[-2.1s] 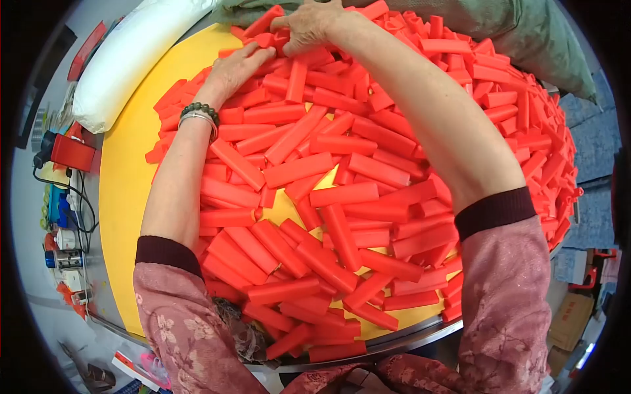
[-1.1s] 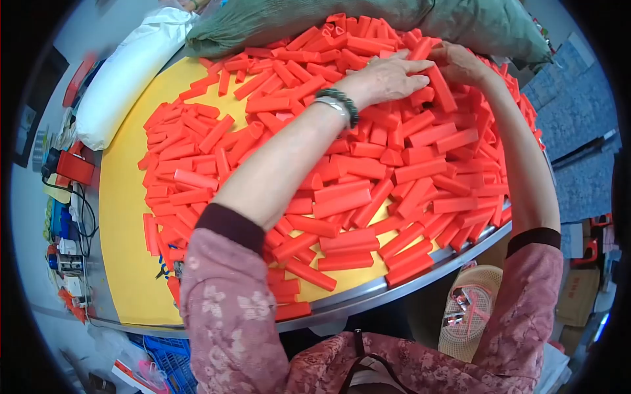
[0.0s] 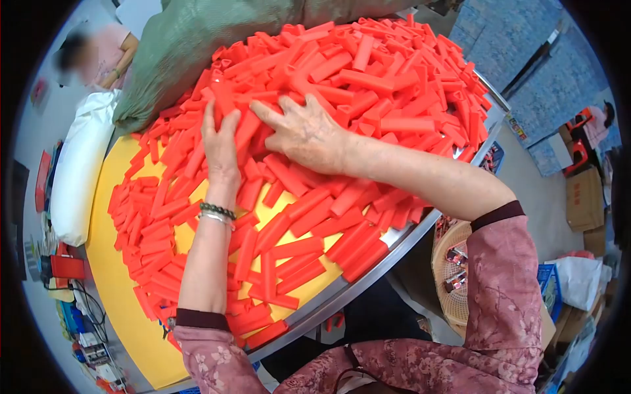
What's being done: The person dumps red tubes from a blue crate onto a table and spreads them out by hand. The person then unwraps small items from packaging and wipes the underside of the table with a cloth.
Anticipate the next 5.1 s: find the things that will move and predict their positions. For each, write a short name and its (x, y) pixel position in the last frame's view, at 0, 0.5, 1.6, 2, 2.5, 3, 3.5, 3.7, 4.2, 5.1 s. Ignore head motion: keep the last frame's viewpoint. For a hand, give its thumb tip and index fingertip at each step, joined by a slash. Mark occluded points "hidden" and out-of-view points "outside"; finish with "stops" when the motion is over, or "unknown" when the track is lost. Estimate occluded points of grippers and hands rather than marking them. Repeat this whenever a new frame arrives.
pile of red tubes: (301, 133) (316, 142) (366, 120) (350, 131) (299, 198) (247, 195) (230, 218) (228, 206) (240, 182) (210, 203)
patterned grey cloth: hidden hidden hidden hidden (187, 346) (198, 306) (200, 298) (204, 321) (198, 346) (199, 350)
left hand: (237, 112)/(216, 98) (310, 39)/(294, 16) (369, 163)/(386, 122) (360, 115)/(358, 64) (228, 318)/(191, 301) (265, 255)/(227, 229) (210, 314)/(193, 304) (209, 341)/(205, 336) (197, 357)/(193, 351) (149, 291)/(138, 281)
right hand: (286, 146)/(283, 143) (336, 46)/(333, 35) (381, 141)/(369, 100) (377, 85)/(365, 60) (310, 313)/(272, 308) (293, 213)/(271, 204) (182, 272)/(163, 267) (166, 291)/(148, 283) (209, 199)/(203, 191) (178, 214)/(159, 208)

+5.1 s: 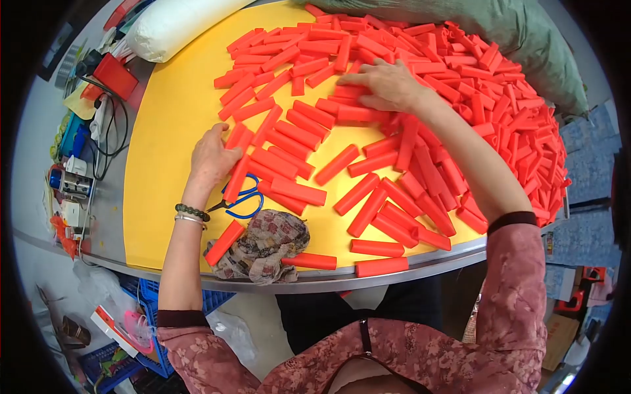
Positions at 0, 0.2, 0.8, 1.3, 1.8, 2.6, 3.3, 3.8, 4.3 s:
pile of red tubes: (414, 118) (406, 114) (371, 104) (365, 107) (375, 103) (376, 112) (418, 115) (467, 133) (480, 146)
torn red tube: hidden hidden hidden (238, 46) (231, 46) (272, 48) (327, 47) (396, 83) (297, 111)
left hand: (238, 148)/(227, 129) (275, 131)/(270, 108) (257, 84)/(230, 70) (230, 60)/(213, 56) (231, 56)/(223, 56) (278, 57)/(279, 55) (325, 55)/(316, 41) (398, 86)/(418, 72) (307, 135)/(300, 123)
right hand: (364, 101)/(342, 81) (397, 102)/(380, 88) (229, 53)/(234, 32) (260, 68)/(248, 65) (260, 60)/(265, 47) (293, 31)/(305, 14) (377, 47)/(367, 36) (471, 95)/(473, 77) (433, 213)/(439, 191)

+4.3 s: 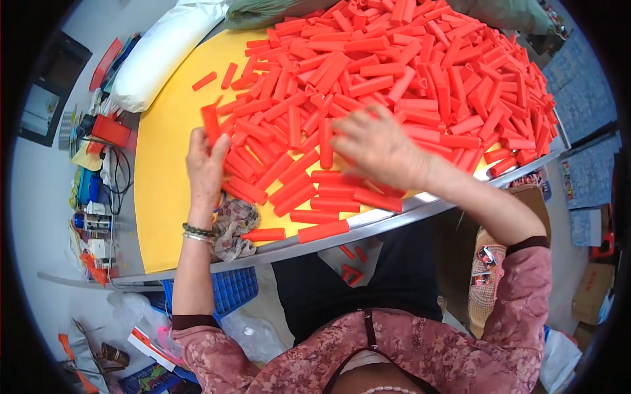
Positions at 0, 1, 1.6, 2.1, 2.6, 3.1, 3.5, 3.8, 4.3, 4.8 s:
pile of red tubes: (380, 89) (343, 146) (503, 174) (539, 151) (553, 163) (574, 156) (584, 144) (600, 185) (586, 168) (583, 178)
torn red tube: (211, 123) (246, 109) (196, 211) (269, 198) (330, 153) (378, 135) (402, 118) (401, 122) stops
left hand: (224, 137)/(218, 130) (253, 121)/(245, 113) (207, 217)/(204, 204) (283, 197)/(275, 184) (342, 160)/(328, 130) (395, 141)/(378, 110) (414, 126)/(399, 96) (414, 125)/(402, 94) (414, 128)/(403, 98) (414, 131)/(404, 95)
right hand: (350, 168)/(340, 144) (327, 201)/(312, 188) (350, 174)/(345, 166) (388, 177)/(379, 156) (415, 172)/(412, 137) (431, 149)/(430, 112) (438, 136)/(437, 94) (465, 155)/(483, 119) (506, 114)/(536, 108) (510, 124)/(534, 111)

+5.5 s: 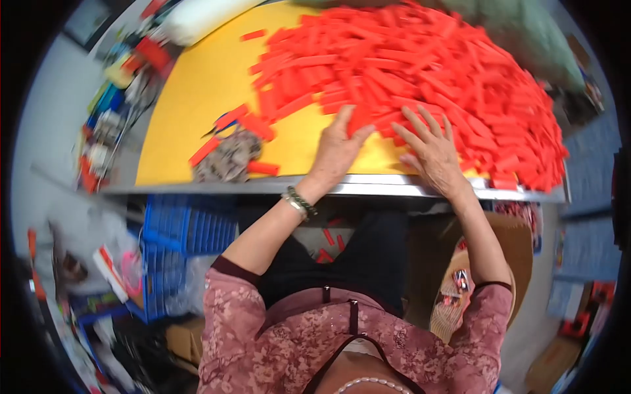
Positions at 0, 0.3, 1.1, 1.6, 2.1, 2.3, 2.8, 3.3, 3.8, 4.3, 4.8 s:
pile of red tubes: (414, 84) (382, 82) (203, 146) stops
torn red tube: (357, 120) (284, 147) (222, 228) (169, 282) (165, 303) (168, 303) (178, 316) (178, 309) (171, 323) (183, 302) (168, 278)
left hand: (371, 126)/(357, 109) (295, 155)/(286, 140) (229, 241)/(221, 230) (180, 287)/(171, 289) (177, 307)/(174, 307) (178, 308)/(178, 308) (175, 315)/(186, 313) (176, 310)/(186, 306) (176, 329)/(178, 326) (191, 298)/(185, 298) (178, 280)/(173, 277)
right hand: (409, 151)/(405, 123) (378, 144)/(370, 125) (268, 168)/(263, 159) (181, 279)/(161, 268) (161, 305)/(152, 295) (162, 303)/(155, 294) (164, 319)/(169, 309) (162, 309)/(168, 307) (165, 318)/(164, 313) (176, 304)/(169, 300) (169, 283)/(155, 269)

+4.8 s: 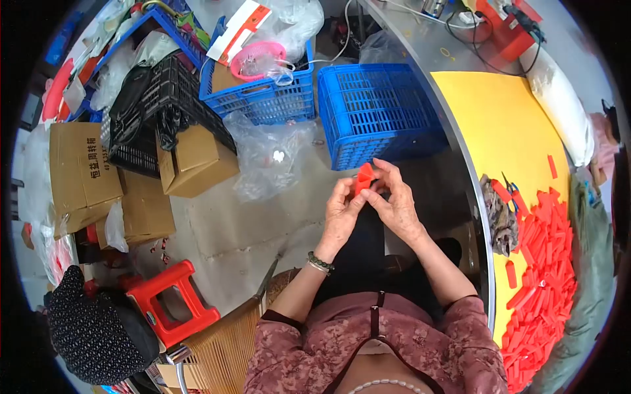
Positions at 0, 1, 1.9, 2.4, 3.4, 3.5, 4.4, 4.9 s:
torn red tube: (363, 179) (263, 65) stops
left hand: (363, 193)/(359, 180) (270, 73)/(265, 68) (305, 129)/(306, 133) (348, 120)/(327, 120) (335, 179)/(334, 177) (332, 179)/(331, 178) (285, 157)/(280, 154) (282, 161)/(279, 159)
right hand: (365, 191)/(377, 162) (374, 181)/(371, 178) (368, 171)/(368, 168) (361, 169)/(361, 165) (356, 136)/(357, 129) (356, 130)/(359, 125) (346, 118)/(350, 105) (346, 117)/(350, 104)

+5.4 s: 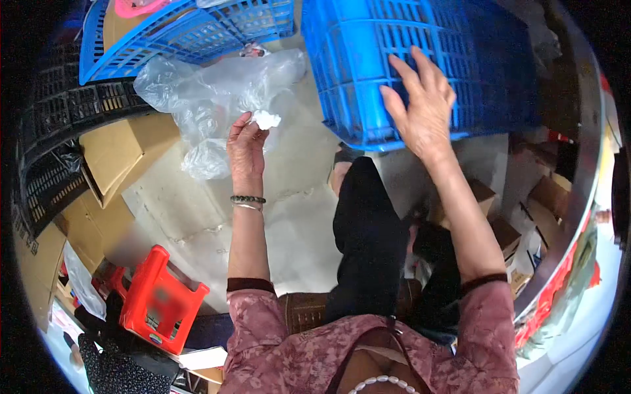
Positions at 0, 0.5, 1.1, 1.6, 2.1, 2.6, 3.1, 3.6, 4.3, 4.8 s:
crumpled white tissue: (264, 120) (409, 231) (470, 286) (435, 98) (417, 92) (418, 94) (421, 98) (416, 87) (531, 249) (544, 374)
clear plastic bag: (217, 103) (217, 103) (217, 103) (217, 103) (213, 117) (207, 119) stops
crumpled printed wrapper: (252, 50) (252, 50) (252, 50) (252, 50) (252, 50) (257, 55) (272, 61) (252, 72) (423, 170) (549, 322)
small candy wrapper: (301, 73) (301, 73) (301, 73) (301, 73) (301, 73) (301, 73) (300, 69) (320, 92) (399, 206) (523, 326)
left hand: (253, 124)/(247, 114) (370, 206)/(365, 178) (453, 259)/(457, 245) (272, 85)/(263, 64) (257, 114)/(251, 115) (267, 66)/(263, 48) (292, 67)/(282, 56) (250, 69)/(246, 65) (428, 177)/(418, 150) (550, 333)/(564, 320)
right hand: (383, 93)/(395, 60) (421, 228)/(420, 191) (456, 279)/(465, 267) (432, 111)/(446, 104) (423, 114)/(436, 106) (422, 115)/(443, 111) (423, 116)/(447, 113) (417, 110)/(433, 103) (509, 227)/(529, 206) (542, 354)/(554, 352)

